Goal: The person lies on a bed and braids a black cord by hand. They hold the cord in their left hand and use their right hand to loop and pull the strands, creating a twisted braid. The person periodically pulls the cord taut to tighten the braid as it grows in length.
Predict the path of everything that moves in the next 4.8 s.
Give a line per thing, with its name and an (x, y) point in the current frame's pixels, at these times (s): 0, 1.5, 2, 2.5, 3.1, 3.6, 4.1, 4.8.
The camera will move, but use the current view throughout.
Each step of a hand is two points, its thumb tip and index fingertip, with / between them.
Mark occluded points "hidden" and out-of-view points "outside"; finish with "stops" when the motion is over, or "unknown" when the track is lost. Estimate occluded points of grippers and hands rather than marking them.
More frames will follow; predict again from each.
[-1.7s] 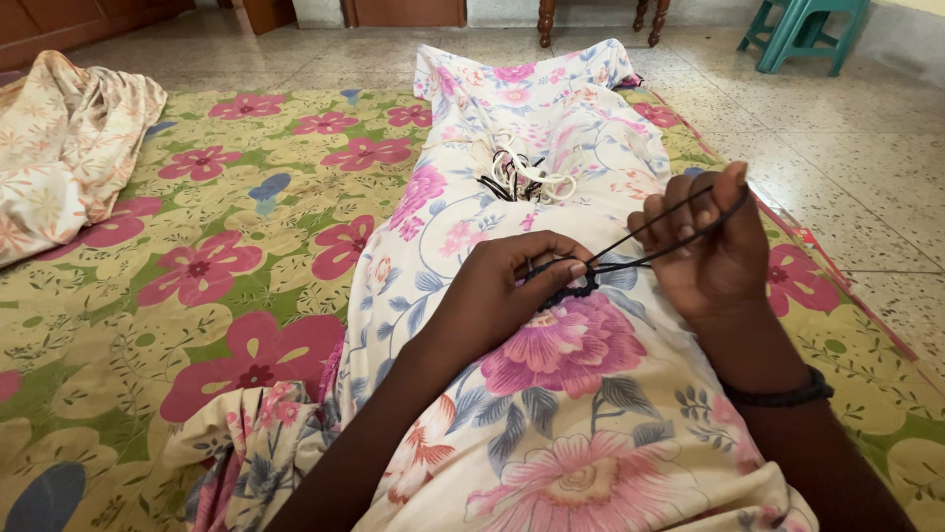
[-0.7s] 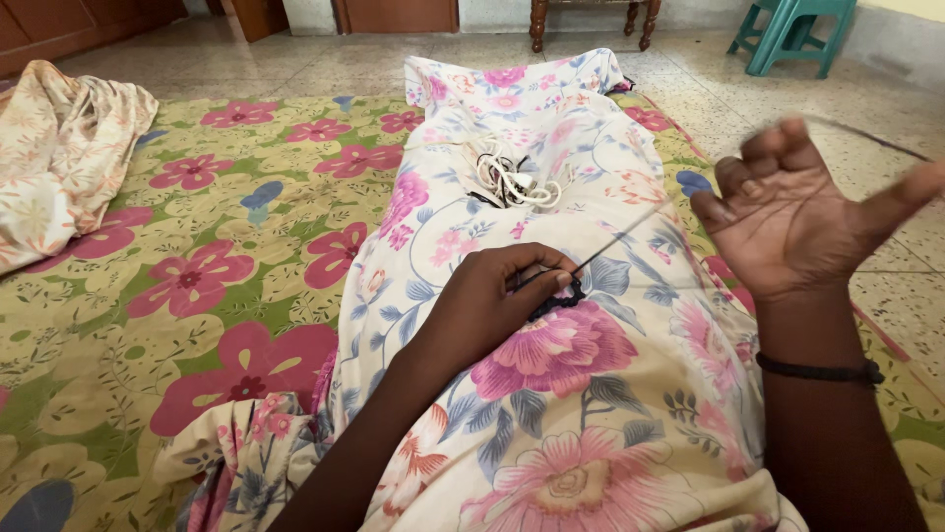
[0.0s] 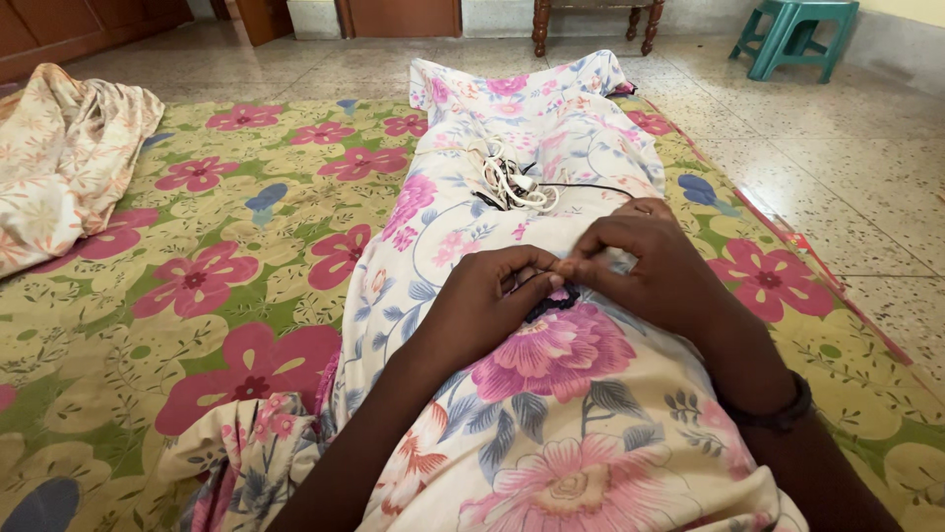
black braided cord: (567, 297) (571, 281) (552, 259) (549, 249) (542, 243) (548, 249) (553, 260) (537, 286)
left hand: (556, 282)/(562, 277) (566, 289)/(562, 283) (560, 274)/(547, 256) (553, 259)/(546, 229) (539, 253)/(532, 233) (543, 259)/(551, 238) (538, 267)/(553, 250) (535, 260)/(545, 248)
right hand: (564, 276)/(577, 260) (578, 236)/(581, 243) (567, 253)/(566, 264) (563, 268)/(565, 268) (551, 272)/(540, 257) (554, 268)/(572, 274) (560, 278)/(575, 267) (553, 287)/(559, 267)

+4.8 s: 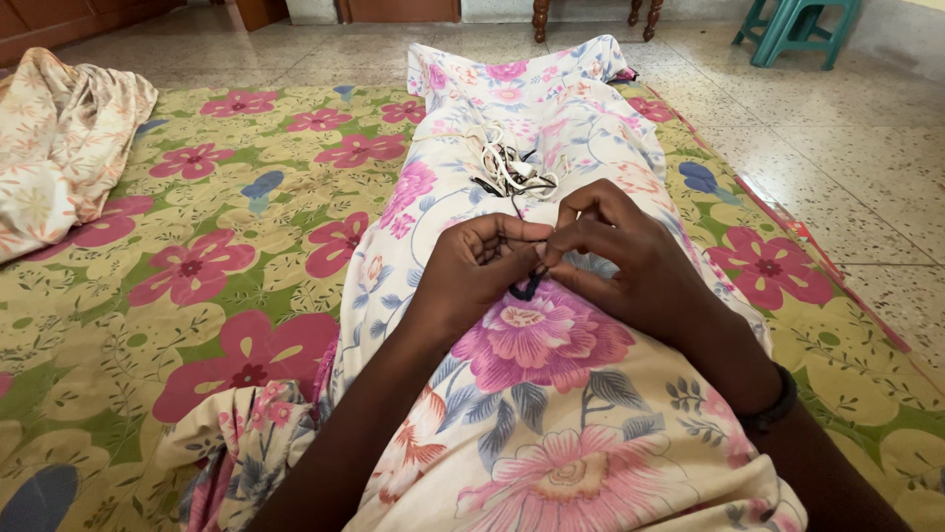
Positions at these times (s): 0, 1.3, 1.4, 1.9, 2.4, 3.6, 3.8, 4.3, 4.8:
black braided cord: (534, 276) (571, 275) (572, 277) (572, 278) (572, 276) (560, 275) (558, 274) (542, 256) (555, 265)
left hand: (532, 250)/(542, 238) (553, 270)/(567, 262) (554, 271)/(568, 263) (554, 271)/(568, 263) (553, 270)/(566, 263) (543, 267)/(552, 261) (541, 264)/(550, 260) (526, 247)/(536, 240) (539, 260)/(544, 251)
right hand: (550, 278)/(556, 257) (654, 196)/(667, 211) (671, 194)/(671, 224) (725, 184)/(705, 239) (783, 165)/(730, 242) (777, 147)/(664, 125) (592, 228)/(585, 215) (552, 274)/(557, 263) (572, 243)/(578, 246)

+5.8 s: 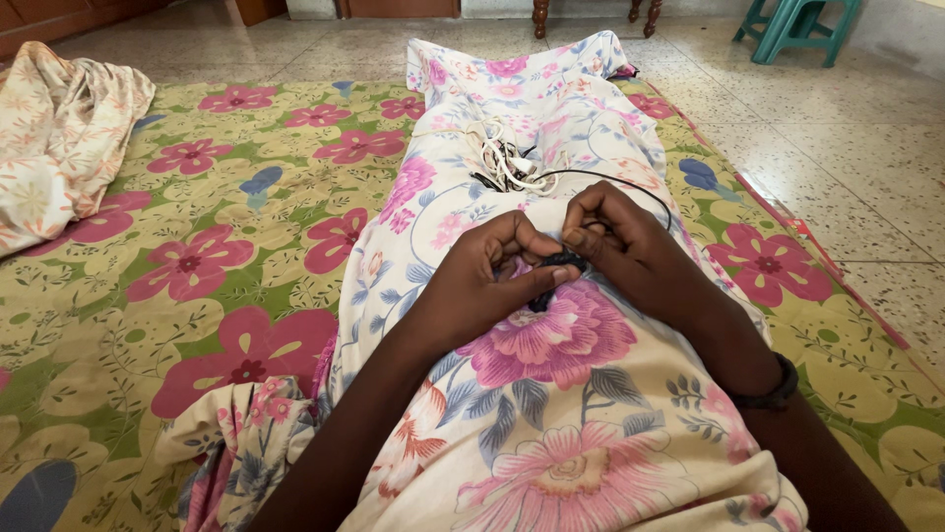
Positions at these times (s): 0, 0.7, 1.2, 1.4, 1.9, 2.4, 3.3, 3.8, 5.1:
black braided cord: (561, 262) (550, 237) (550, 228) (553, 229) (554, 224) (550, 222) (539, 208) (537, 212) (528, 223)
left hand: (563, 273)/(553, 260) (540, 242)/(551, 222) (536, 233)/(545, 214) (543, 236)/(552, 217) (541, 236)/(546, 219) (539, 229)/(541, 214) (515, 220)/(518, 201) (516, 230)/(526, 204) (519, 215)/(517, 207)
right hand: (571, 239)/(573, 235) (573, 238)/(574, 221) (559, 255)/(572, 246) (568, 248)/(587, 253) (578, 228)/(587, 227) (582, 223)/(577, 203) (568, 230)/(577, 217) (569, 229)/(555, 221) (697, 142)/(650, 201)

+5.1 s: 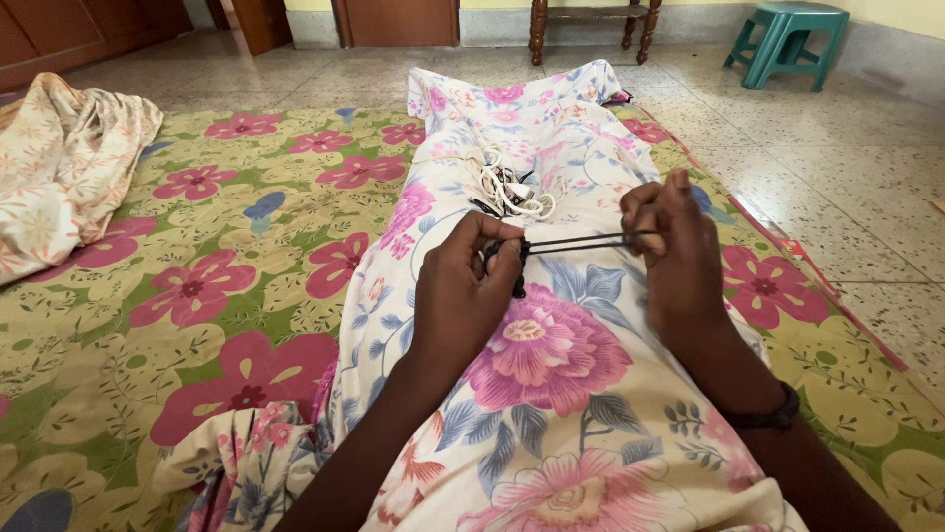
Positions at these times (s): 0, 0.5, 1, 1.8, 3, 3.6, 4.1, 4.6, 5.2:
black braided cord: (524, 250) (510, 247) (534, 258) (560, 280) (590, 310) (582, 290) (562, 269) (543, 264) (541, 272)
left hand: (515, 242)/(513, 234) (500, 240)/(501, 235) (526, 256)/(530, 247) (547, 278)/(556, 274) (581, 305)/(582, 306) (580, 307)/(573, 293) (556, 284)/(538, 212) (538, 258)/(538, 246) (533, 261)/(526, 252)
right hand: (688, 172)/(644, 228) (695, 176)/(672, 230) (868, 222)/(833, 267) (623, 267)/(623, 267) (643, 245)/(660, 248) (600, 241)/(615, 255) (580, 263)/(587, 276) (630, 225)/(652, 208) (529, 327)/(565, 278)

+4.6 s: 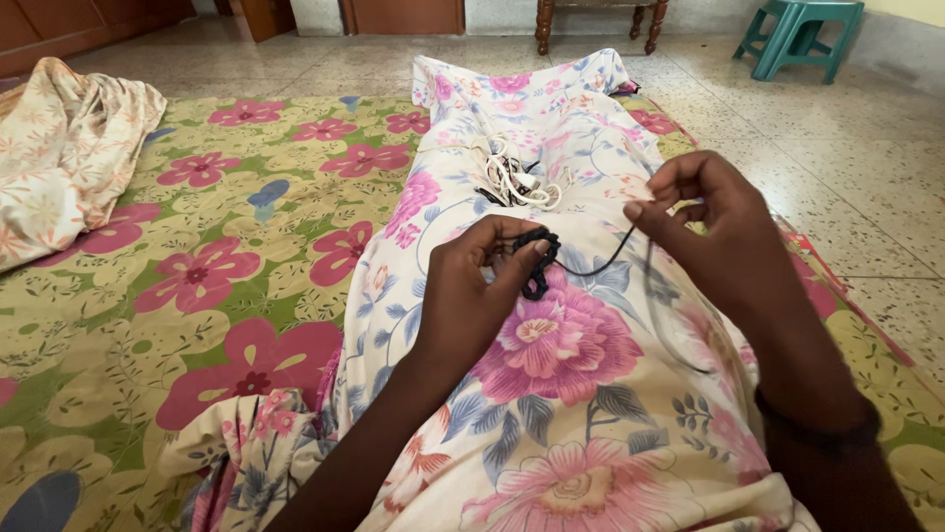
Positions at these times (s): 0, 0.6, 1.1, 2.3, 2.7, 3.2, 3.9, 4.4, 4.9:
black braided cord: (546, 254) (544, 262) (541, 237) (535, 242) (540, 270) (530, 256) (528, 253) (521, 248) (556, 271)
left hand: (541, 247)/(541, 235) (536, 251)/(529, 242) (523, 239)/(523, 236) (517, 245)/(517, 230) (544, 251)/(556, 238) (532, 240)/(541, 227) (528, 239)/(538, 226) (521, 238)/(531, 224) (570, 285)/(568, 270)
right hand: (634, 215)/(657, 198) (532, 317)/(568, 268) (569, 250)/(565, 238) (543, 283)/(553, 270) (587, 231)/(572, 256) (637, 210)/(657, 262) (714, 174)/(725, 228) (747, 255)/(765, 288) (909, 136)/(876, 204)

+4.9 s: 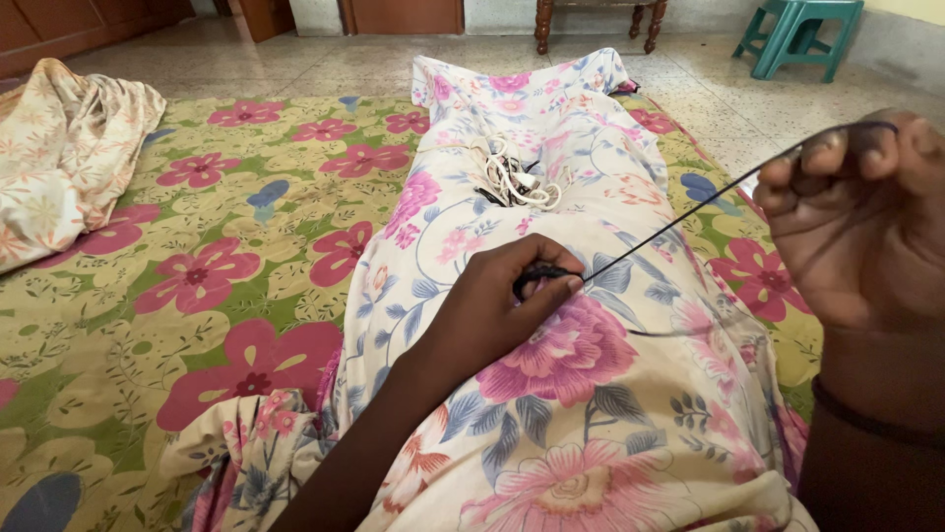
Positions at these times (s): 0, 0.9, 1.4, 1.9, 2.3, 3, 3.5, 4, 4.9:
black braided cord: (558, 273) (551, 274) (543, 266) (545, 263) (542, 257) (547, 266) (555, 277) (549, 272) (541, 280)
left hand: (572, 288)/(570, 273) (568, 286)/(562, 276) (532, 250)/(538, 246) (531, 246)/(533, 243) (524, 244)/(526, 239) (530, 250)/(534, 246) (538, 257)/(541, 255) (534, 254)/(533, 257) (530, 251)/(533, 252)
right hand: (910, 142)/(877, 209) outside/(938, 169) (852, 141)/(831, 134) (714, 161)/(697, 164) (686, 210)/(677, 212) (681, 230)/(680, 242) (637, 222)/(623, 227) (698, 164)/(786, 145) (547, 302)/(553, 279)

